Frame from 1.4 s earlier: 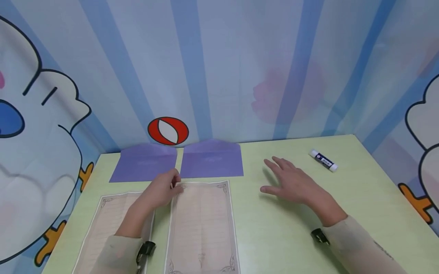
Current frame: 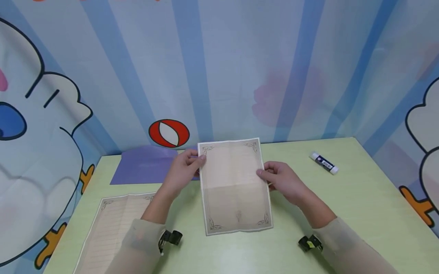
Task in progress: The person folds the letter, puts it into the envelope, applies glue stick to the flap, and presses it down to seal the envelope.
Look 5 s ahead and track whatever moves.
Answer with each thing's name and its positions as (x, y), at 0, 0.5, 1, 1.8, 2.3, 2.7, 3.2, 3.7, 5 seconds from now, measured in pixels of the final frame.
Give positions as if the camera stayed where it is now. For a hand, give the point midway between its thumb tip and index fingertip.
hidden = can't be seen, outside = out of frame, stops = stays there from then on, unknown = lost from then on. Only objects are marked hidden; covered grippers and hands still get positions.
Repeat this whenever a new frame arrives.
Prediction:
beige lined letter paper: (235, 186) (237, 173) (233, 166) (237, 168) (238, 175) (241, 183) (242, 203) (235, 196) (235, 180)
left hand: (206, 156) (213, 161) (211, 156) (213, 162) (211, 164) (211, 168) (226, 183) (221, 179) (213, 167)
right hand: (254, 169) (258, 161) (254, 154) (257, 156) (261, 159) (258, 158) (249, 170) (250, 163) (251, 163)

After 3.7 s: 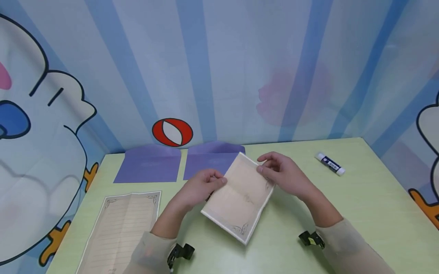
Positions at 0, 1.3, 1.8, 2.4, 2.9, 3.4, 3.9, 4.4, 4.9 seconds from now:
beige lined letter paper: (239, 197) (239, 181) (239, 176) (235, 175) (242, 188) (246, 185) (249, 183) (244, 190) (234, 175)
left hand: (225, 179) (217, 167) (220, 164) (220, 167) (236, 177) (237, 177) (236, 178) (237, 176) (218, 162)
right hand: (254, 163) (255, 163) (254, 159) (253, 164) (241, 176) (245, 171) (248, 170) (242, 175) (254, 164)

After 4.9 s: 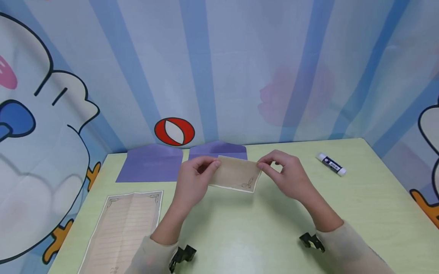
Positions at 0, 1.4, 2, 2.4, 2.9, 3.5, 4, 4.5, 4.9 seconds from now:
beige lined letter paper: (235, 174) (244, 160) (260, 156) (276, 160) (281, 164) (281, 166) (281, 168) stops
purple envelope: (217, 152) (217, 152) (217, 152) (217, 152) (217, 165) (228, 187) (226, 190) (226, 190) (226, 183)
left hand: (220, 161) (228, 171) (212, 162) (202, 161) (206, 168) (211, 179) (206, 177) (206, 178) (206, 169)
right hand: (255, 163) (251, 162) (267, 155) (282, 157) (286, 160) (286, 162) stops

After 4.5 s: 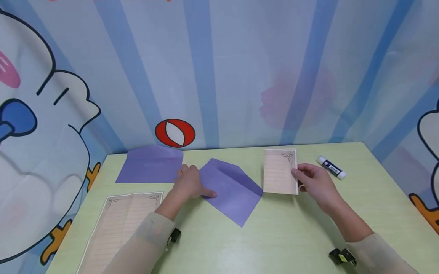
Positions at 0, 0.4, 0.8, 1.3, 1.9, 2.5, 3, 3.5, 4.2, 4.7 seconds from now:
beige lined letter paper: (281, 171) (280, 172) (274, 171) (266, 164) (258, 167) (254, 170) (253, 170) (253, 171) (254, 168) (257, 184)
purple envelope: (229, 190) (228, 183) (227, 178) (232, 176) (235, 179) (236, 179) (237, 179) (239, 179) (241, 174) (244, 176)
left hand: (206, 179) (206, 170) (204, 161) (208, 162) (211, 162) (213, 162) (214, 161) (217, 161) (224, 168) (226, 172)
right hand: (286, 166) (286, 167) (281, 168) (274, 166) (268, 165) (258, 167) (254, 167) (254, 167) (252, 166) (250, 171)

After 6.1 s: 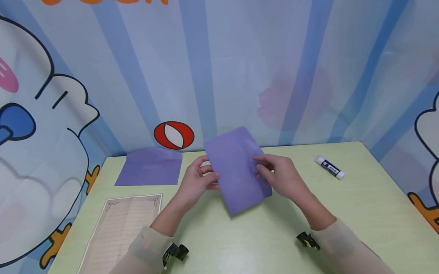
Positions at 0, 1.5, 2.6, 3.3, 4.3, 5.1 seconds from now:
purple envelope: (238, 171) (237, 171) (245, 189) stops
glue stick: (331, 167) (331, 167) (331, 167) (331, 167) (327, 165) (318, 158)
translucent glue stick cap: (320, 160) (320, 160) (320, 160) (320, 160) (319, 160) (312, 151)
left hand: (218, 164) (205, 170) (214, 191) (211, 183) (209, 166) (211, 165)
right hand: (252, 162) (267, 172) (272, 187) (277, 182) (319, 164) (309, 161)

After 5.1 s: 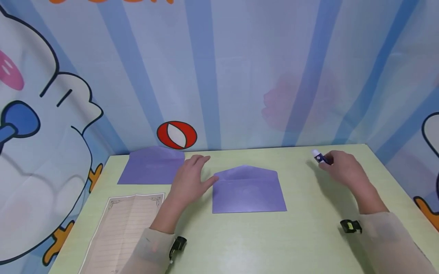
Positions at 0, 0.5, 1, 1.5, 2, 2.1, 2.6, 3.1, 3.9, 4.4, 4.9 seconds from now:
glue stick: (322, 160) (281, 160) (248, 174) (239, 174) (239, 176) (239, 175) (238, 174) (238, 176) (236, 175) (226, 166) (225, 161)
translucent glue stick cap: (316, 153) (279, 147) (254, 162) (251, 169) (251, 173) (251, 172) (251, 171) (251, 173) (255, 171) (270, 169) (307, 169)
left hand: (214, 165) (228, 164) (243, 173) (239, 173) (238, 174) (238, 174) (236, 173) (237, 174) (235, 173) (229, 163) (226, 161)
right hand: (312, 162) (275, 160) (245, 174) (245, 169) (249, 168) (249, 168) (248, 166) (248, 170) (251, 169) (265, 166) (298, 166)

